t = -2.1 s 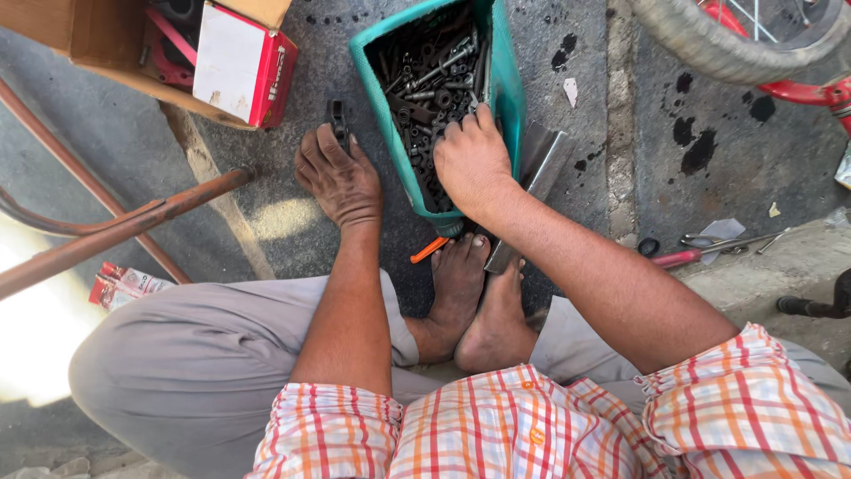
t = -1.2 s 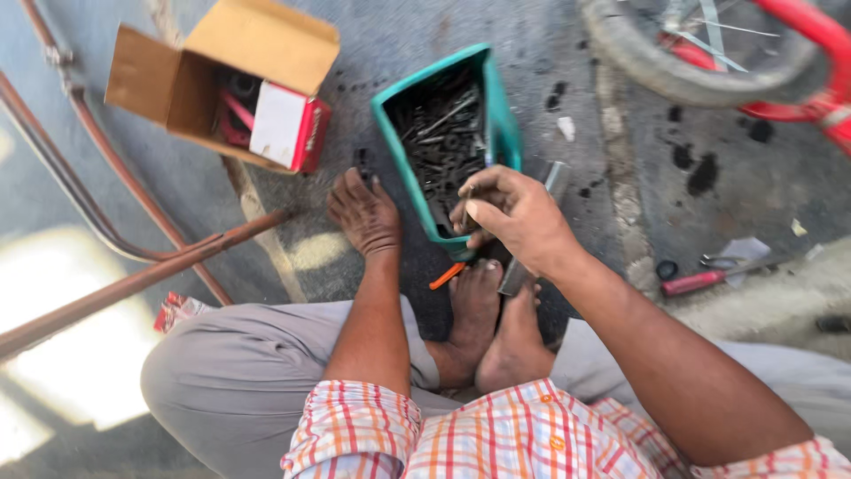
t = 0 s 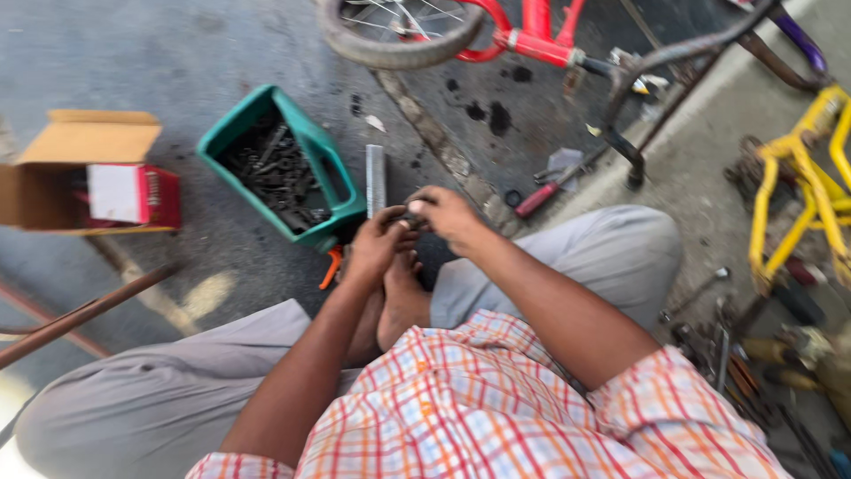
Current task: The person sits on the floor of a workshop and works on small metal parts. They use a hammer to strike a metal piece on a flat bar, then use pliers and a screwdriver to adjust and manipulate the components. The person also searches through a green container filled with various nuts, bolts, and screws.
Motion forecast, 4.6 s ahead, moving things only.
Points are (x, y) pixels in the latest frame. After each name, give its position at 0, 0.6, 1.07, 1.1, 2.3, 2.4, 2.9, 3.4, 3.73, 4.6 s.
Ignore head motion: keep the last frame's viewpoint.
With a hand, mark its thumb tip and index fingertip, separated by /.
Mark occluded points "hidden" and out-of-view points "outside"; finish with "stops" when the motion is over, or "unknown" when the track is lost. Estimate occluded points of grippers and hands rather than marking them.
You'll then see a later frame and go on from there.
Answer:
steel hammer: hidden hidden (683, 365) (684, 362) (387, 162) (377, 172) (386, 175) (386, 167) (398, 163) (383, 190)
left hand: (401, 226)/(404, 215) (353, 216)/(347, 215) (359, 214)/(354, 211) (362, 215)/(356, 212) (378, 205)/(367, 210) stops
right hand: (413, 208)/(408, 207) (622, 196)/(622, 183) (622, 389)/(647, 378) (624, 384)/(655, 378) (408, 188)/(422, 178) (399, 198)/(411, 187) (400, 204)/(411, 192) (401, 198)/(410, 184) (411, 191)/(422, 179) (403, 206)/(410, 192)

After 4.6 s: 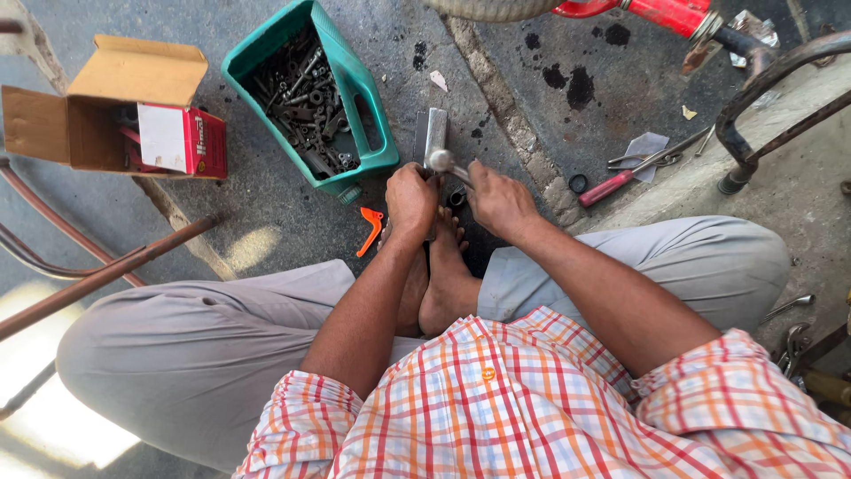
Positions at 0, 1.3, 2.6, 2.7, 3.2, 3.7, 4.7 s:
black brake lever bracket: (457, 198) (457, 198) (462, 183) (458, 173) (422, 202) (424, 247) (422, 230)
steel hammer: (451, 166) (457, 145) (528, 151) stops
left hand: (439, 179)/(427, 181) (428, 177)/(422, 178) (359, 205)/(367, 215) (355, 206)/(364, 219) (400, 227)/(408, 211) (437, 260)/(419, 245) (404, 224)/(429, 235)
right hand: (467, 184)/(477, 169) (470, 176)/(483, 163) (474, 191)/(471, 177) (469, 185)/(468, 175) (443, 215)/(433, 216) (439, 262)/(438, 240) (432, 228)/(434, 225)

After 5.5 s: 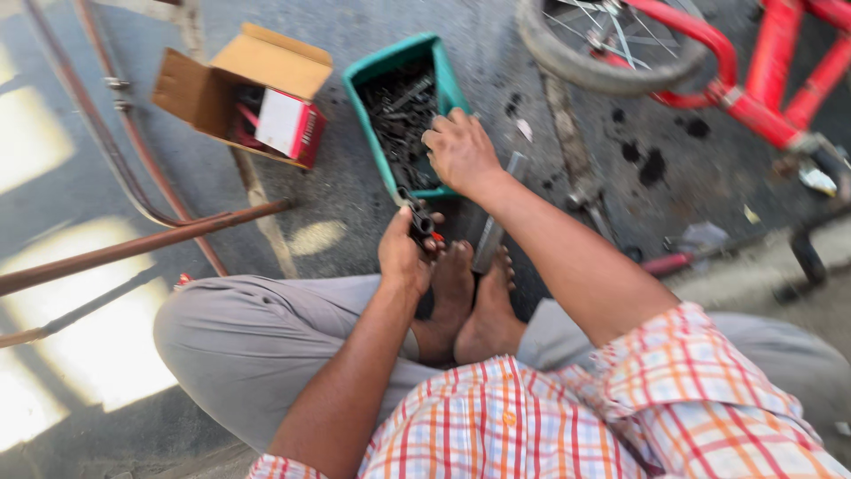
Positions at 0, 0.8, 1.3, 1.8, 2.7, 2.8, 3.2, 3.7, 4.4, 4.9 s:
black brake lever bracket: (418, 217) (419, 182) (469, 212) (499, 216) (500, 226) (501, 226) (506, 230) stops
small dark nut: hidden (427, 170) (478, 210) hidden hidden hidden hidden (508, 214) stops
left hand: (402, 208)/(422, 203) (400, 182)/(419, 171) (463, 214)/(470, 211) (503, 219)/(494, 216) (497, 216)/(497, 207) (507, 216)/(505, 209) (515, 219)/(516, 214) stops
right hand: (433, 155)/(434, 147) (439, 181)/(433, 158) (485, 223)/(480, 201) (511, 224)/(510, 209) (509, 218)/(511, 211) (509, 216)/(511, 212) (510, 217)/(512, 215) (510, 218)/(513, 217) (574, 208)/(587, 196) (597, 223)/(603, 210)

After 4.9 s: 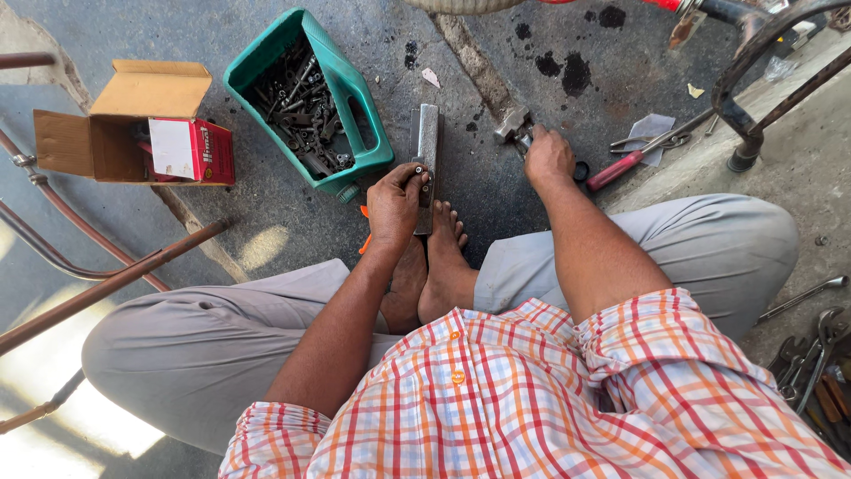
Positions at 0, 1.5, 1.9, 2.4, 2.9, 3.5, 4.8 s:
steel hammer: (520, 133) (442, 170) (443, 167) (455, 154) (443, 175) (442, 170) (443, 182)
right hand: (535, 150)/(538, 134) (459, 198)/(471, 176) (461, 193)/(468, 170) (470, 185)/(482, 168) (465, 200)/(470, 175) stops

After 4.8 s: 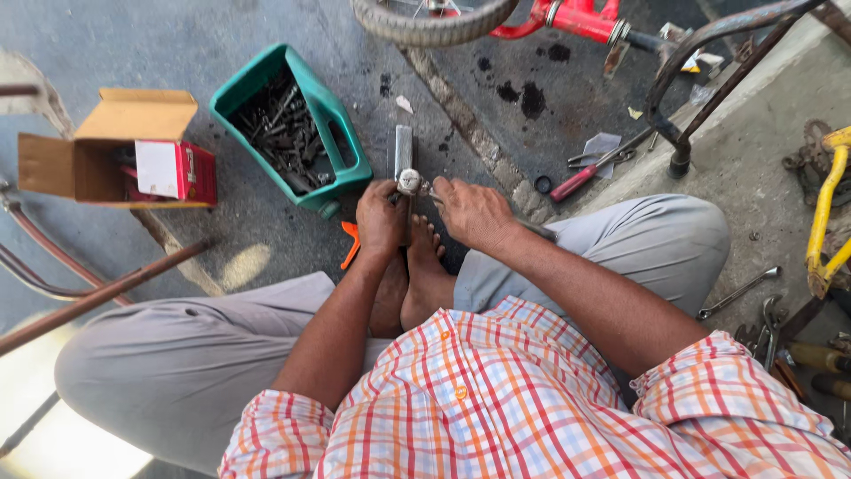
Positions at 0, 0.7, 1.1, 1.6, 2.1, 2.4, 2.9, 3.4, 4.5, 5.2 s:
black brake lever bracket: (398, 198) (382, 191) (389, 183) (408, 193) (427, 199) (427, 198) (425, 224) (423, 215) (396, 185) (396, 188)
steel hammer: (418, 185) (459, 167) (475, 167) (475, 167) (475, 167) (475, 167) (475, 167) (475, 167) (467, 164) (401, 167)
left hand: (405, 193)/(401, 185) (371, 177)/(372, 176) (376, 168)/(377, 168) (398, 174)/(395, 182) (417, 188)/(411, 200) (421, 188)/(412, 199) (410, 192)/(417, 204) (404, 187)/(423, 183) (399, 173)/(391, 163) (397, 173)/(392, 169)
right hand: (437, 204)/(441, 185) (465, 181)/(475, 174) (409, 188)/(410, 171) (412, 198)/(425, 195) (436, 213)/(444, 208) (443, 217)/(444, 212) (445, 238)/(449, 226) (443, 221)/(451, 209) (474, 181)/(489, 159) (412, 184)/(422, 169)

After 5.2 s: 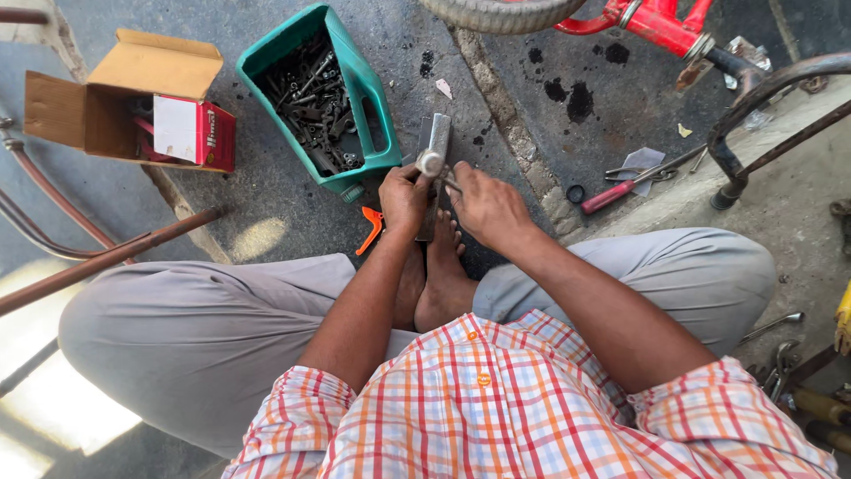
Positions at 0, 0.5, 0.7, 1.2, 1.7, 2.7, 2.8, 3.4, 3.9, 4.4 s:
black brake lever bracket: (427, 188) (426, 181) (427, 180) (423, 178) (431, 164) (463, 201) (457, 220) (467, 233) (478, 204) (462, 182)
steel hammer: (437, 168) (443, 166) (453, 155) (469, 149) (503, 151) (522, 158) stops
metal pliers: (640, 174) (640, 174) (640, 174) (640, 174) (640, 174) (640, 174) (640, 174) (640, 174) (642, 166) (648, 150)
left hand: (431, 172)/(426, 166) (429, 173)/(424, 165) (431, 173)/(426, 165) (427, 175)/(425, 165) (426, 164)/(423, 132) (454, 176)/(468, 186) (453, 192)/(460, 201) (473, 203)/(475, 228) (484, 218)/(482, 203) (473, 198)/(454, 174)
right hand: (449, 191)/(462, 176) (453, 191)/(468, 177) (458, 182)/(473, 171) (471, 176)/(486, 171) (505, 164)/(514, 159) (479, 213)/(482, 195) (481, 222)/(488, 212) (606, 160)/(616, 167) (622, 168)/(633, 174) (679, 217)/(672, 168)

